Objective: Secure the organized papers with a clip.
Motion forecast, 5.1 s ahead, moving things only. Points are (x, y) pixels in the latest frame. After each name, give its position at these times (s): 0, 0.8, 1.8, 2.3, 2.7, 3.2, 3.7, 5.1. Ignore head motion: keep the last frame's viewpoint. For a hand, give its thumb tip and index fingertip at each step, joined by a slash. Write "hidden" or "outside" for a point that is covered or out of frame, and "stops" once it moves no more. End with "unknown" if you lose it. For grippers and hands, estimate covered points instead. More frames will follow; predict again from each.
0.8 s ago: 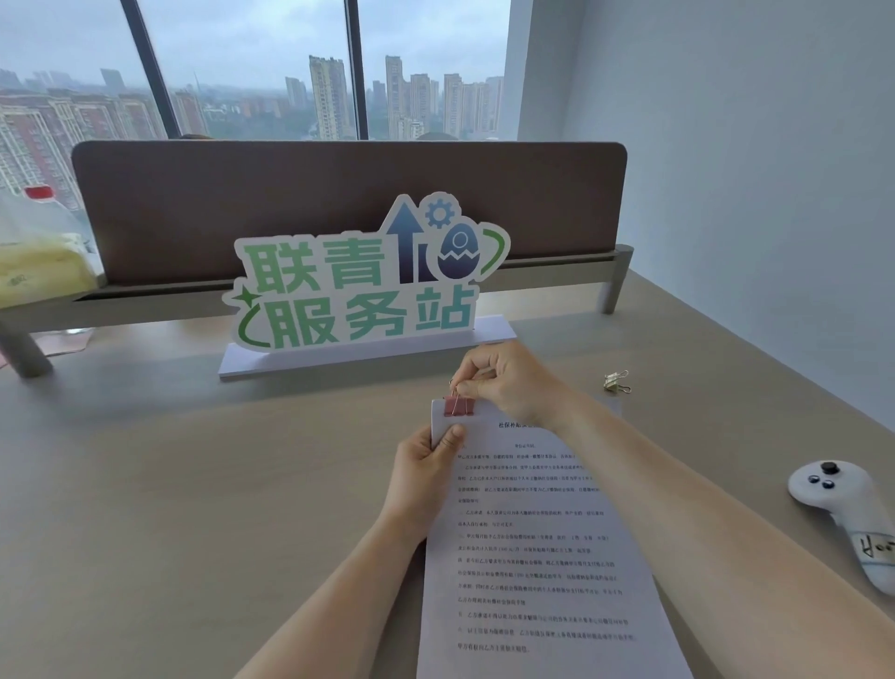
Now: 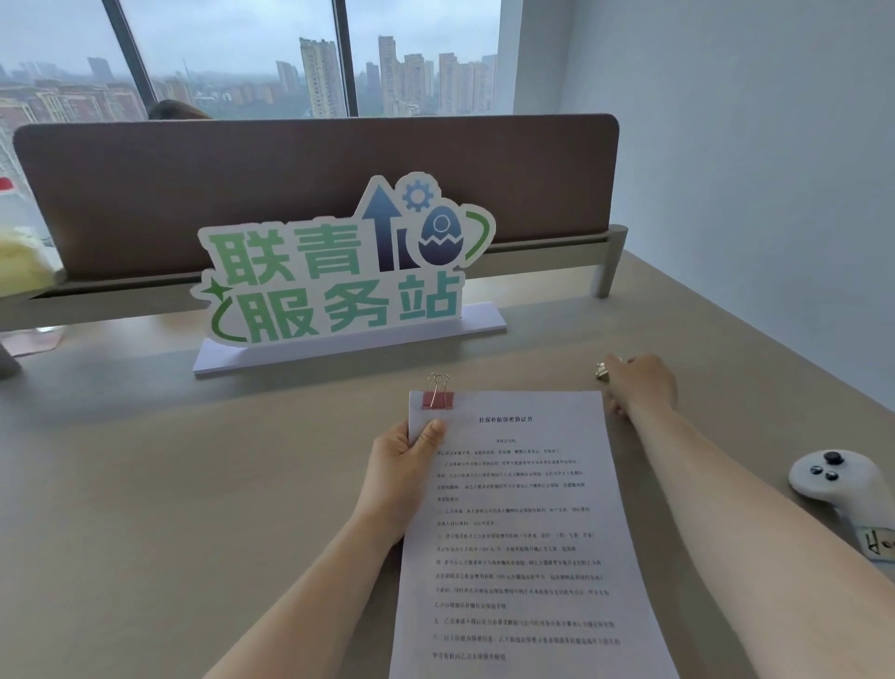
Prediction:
stack of printed papers: (520, 539) (520, 543) (518, 543) (516, 541) (514, 536) (453, 544) (300, 593) (36, 555)
pink binder clip: (438, 399) (440, 400) (440, 403) (436, 401) (431, 398) (349, 400) (157, 455) outside
yellow binder clip: (603, 372) (605, 372) (553, 396) (572, 402) (570, 395) (491, 394) (293, 431) (59, 431)
left hand: (441, 423)/(452, 429) (444, 423)/(453, 431) (443, 426)/(454, 432) (438, 425)/(450, 432) (435, 421)/(447, 426) (356, 426)/(371, 438) (162, 535)/(192, 534) outside
right hand: (613, 358)/(611, 386) (612, 358)/(605, 357) (555, 388)/(545, 377) (568, 391)/(558, 379) (568, 371)/(572, 348) (538, 495)/(517, 496) (396, 520)/(372, 532) (154, 482)/(160, 503)

